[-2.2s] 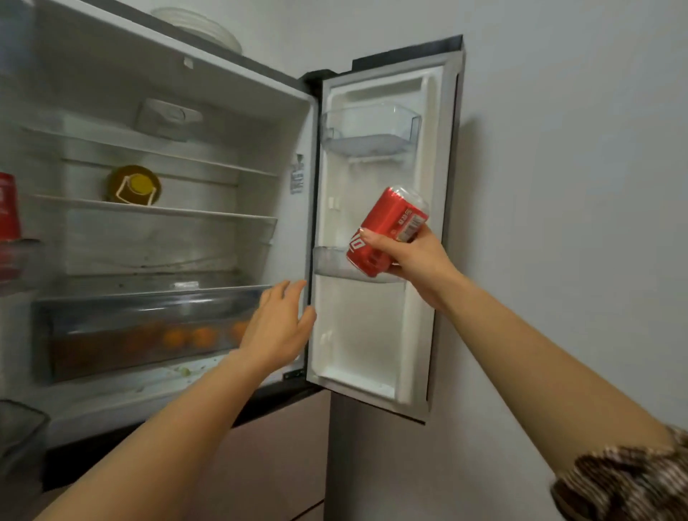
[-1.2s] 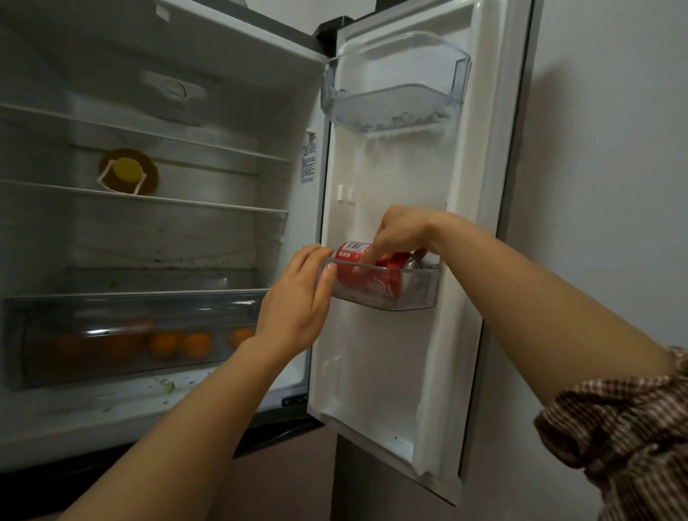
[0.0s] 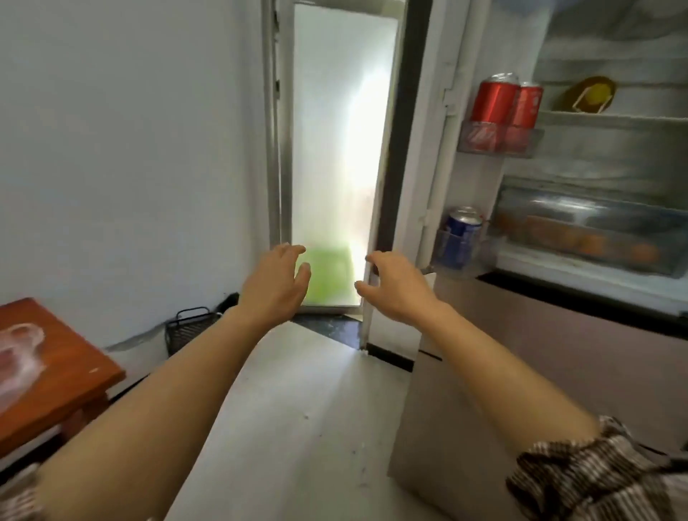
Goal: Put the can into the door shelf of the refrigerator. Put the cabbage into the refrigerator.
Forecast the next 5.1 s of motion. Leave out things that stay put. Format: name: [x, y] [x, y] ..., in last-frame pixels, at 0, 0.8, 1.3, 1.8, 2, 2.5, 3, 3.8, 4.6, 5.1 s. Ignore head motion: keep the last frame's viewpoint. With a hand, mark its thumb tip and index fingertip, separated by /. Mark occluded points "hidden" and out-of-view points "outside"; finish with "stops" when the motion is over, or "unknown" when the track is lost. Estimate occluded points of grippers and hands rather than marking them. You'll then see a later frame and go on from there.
left hand: [303, 260]/[302, 246] outside outside outside outside outside outside outside outside outside
right hand: [356, 278]/[367, 252] outside outside outside outside outside outside outside outside outside

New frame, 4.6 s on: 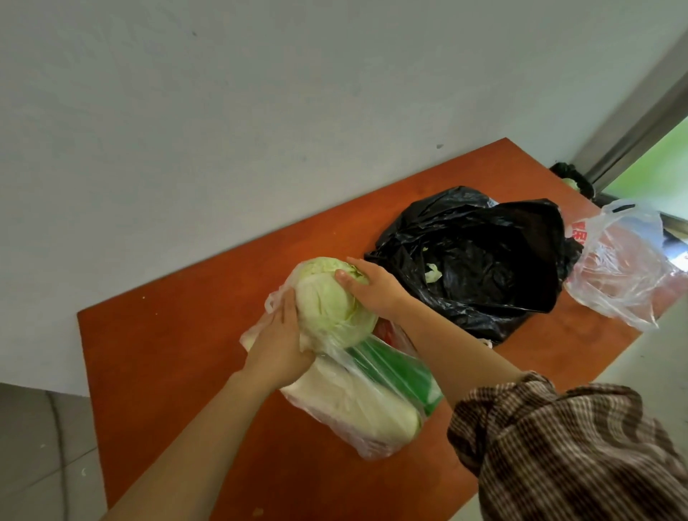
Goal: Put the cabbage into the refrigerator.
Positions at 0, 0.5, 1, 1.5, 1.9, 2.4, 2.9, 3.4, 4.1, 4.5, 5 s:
green cabbage: [333, 302] [329, 302] [332, 303] [330, 306] [327, 312] [332, 320] [341, 316] [370, 311] [406, 307] outside hidden
clear plastic grocery bag: [344, 371] [349, 371] [350, 384] [350, 384] [350, 384] [344, 379] [350, 380] [347, 380] [365, 381] [365, 381] hidden
left hand: [317, 347]/[291, 286] [301, 362]/[302, 362] [313, 262]/[315, 249] [342, 315]/[312, 253] [336, 329]/[305, 264] [300, 274]/[312, 272] [291, 279]/[287, 296] [310, 281]/[314, 264] [406, 264]/[403, 252] outside unknown
right hand: [333, 268]/[346, 256] [335, 265]/[346, 256] [356, 274]/[369, 287] [347, 262]/[358, 296] [334, 273]/[385, 286] [341, 285]/[378, 280] [310, 324]/[325, 267] [369, 310]/[386, 265] [412, 318]/[461, 263] outside unknown

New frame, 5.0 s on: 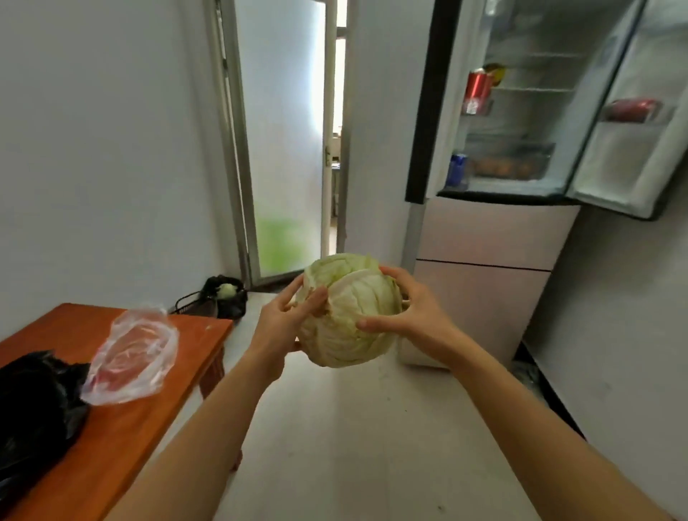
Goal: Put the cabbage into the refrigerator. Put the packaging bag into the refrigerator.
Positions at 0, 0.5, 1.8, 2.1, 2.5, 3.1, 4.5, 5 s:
green cabbage: [347, 309] [496, 209] [532, 117] [525, 118] [518, 117] [513, 118] stops
left hand: [326, 289]/[314, 270] [483, 197]/[473, 192] [530, 111]/[518, 107] [523, 111]/[515, 109] [519, 109]/[509, 107] [510, 111]/[501, 112] [464, 160]/[454, 152] [328, 256]/[308, 248]
right hand: [356, 326]/[372, 264] [503, 220]/[517, 190] [537, 117]/[547, 104] [527, 117]/[537, 107] [520, 116]/[530, 107] [514, 115]/[522, 108] [477, 163]/[471, 150] [352, 251]/[333, 231]

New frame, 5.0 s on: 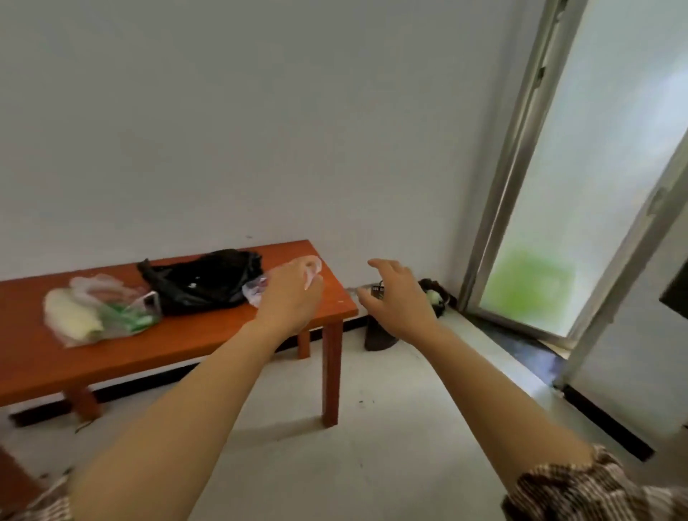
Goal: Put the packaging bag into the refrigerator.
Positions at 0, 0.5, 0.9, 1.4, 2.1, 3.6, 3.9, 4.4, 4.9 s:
green and white food packet: [127, 317] [127, 317] [127, 317] [127, 317] [130, 301] [454, 330] outside outside hidden
left hand: [318, 271]/[319, 256] [120, 278]/[117, 269] [90, 283]/[91, 277] [103, 282]/[110, 280] [112, 306]/[112, 310] [441, 340]/[457, 351] [667, 414]/[679, 420] outside outside
right hand: [359, 286]/[368, 256] [157, 289]/[168, 266] [127, 281]/[138, 268] [124, 289]/[132, 289] [128, 316]/[152, 302] [482, 320]/[489, 328] outside outside unknown

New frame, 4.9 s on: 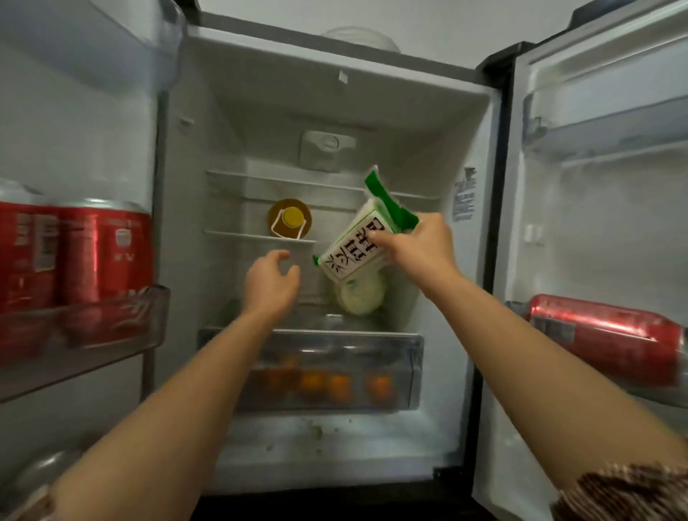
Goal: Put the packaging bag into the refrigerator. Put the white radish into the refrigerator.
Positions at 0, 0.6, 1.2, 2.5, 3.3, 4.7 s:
green and white food packet: [361, 236] [331, 161] [325, 176] stops
left hand: [295, 264]/[285, 250] [296, 191]/[289, 174] [293, 186]/[286, 180] [193, 427]/[183, 392] unknown
right hand: [367, 233]/[374, 225] [349, 166]/[344, 147] [321, 180]/[325, 181] [265, 400]/[272, 351] unknown

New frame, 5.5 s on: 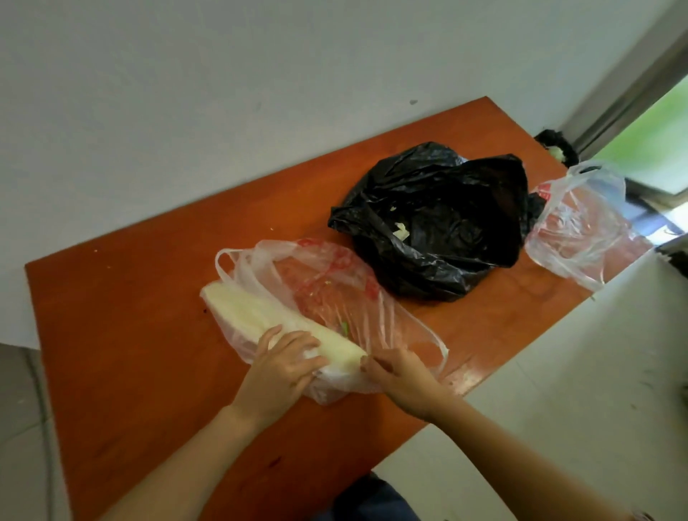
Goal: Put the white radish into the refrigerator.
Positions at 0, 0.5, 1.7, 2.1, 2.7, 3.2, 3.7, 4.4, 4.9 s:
white radish: [285, 328] [286, 329] [292, 184] [373, 142] outside outside hidden hidden hidden
clear plastic grocery bag: [317, 317] [323, 296] [323, 296] [323, 296] [323, 296] hidden hidden hidden hidden
left hand: [315, 370]/[324, 365] [303, 362]/[306, 344] [312, 193]/[271, 148] [400, 115]/[367, 94] outside unknown
right hand: [362, 360]/[375, 382] [351, 371]/[354, 337] [325, 170]/[335, 144] [390, 200]/[403, 150] outside unknown

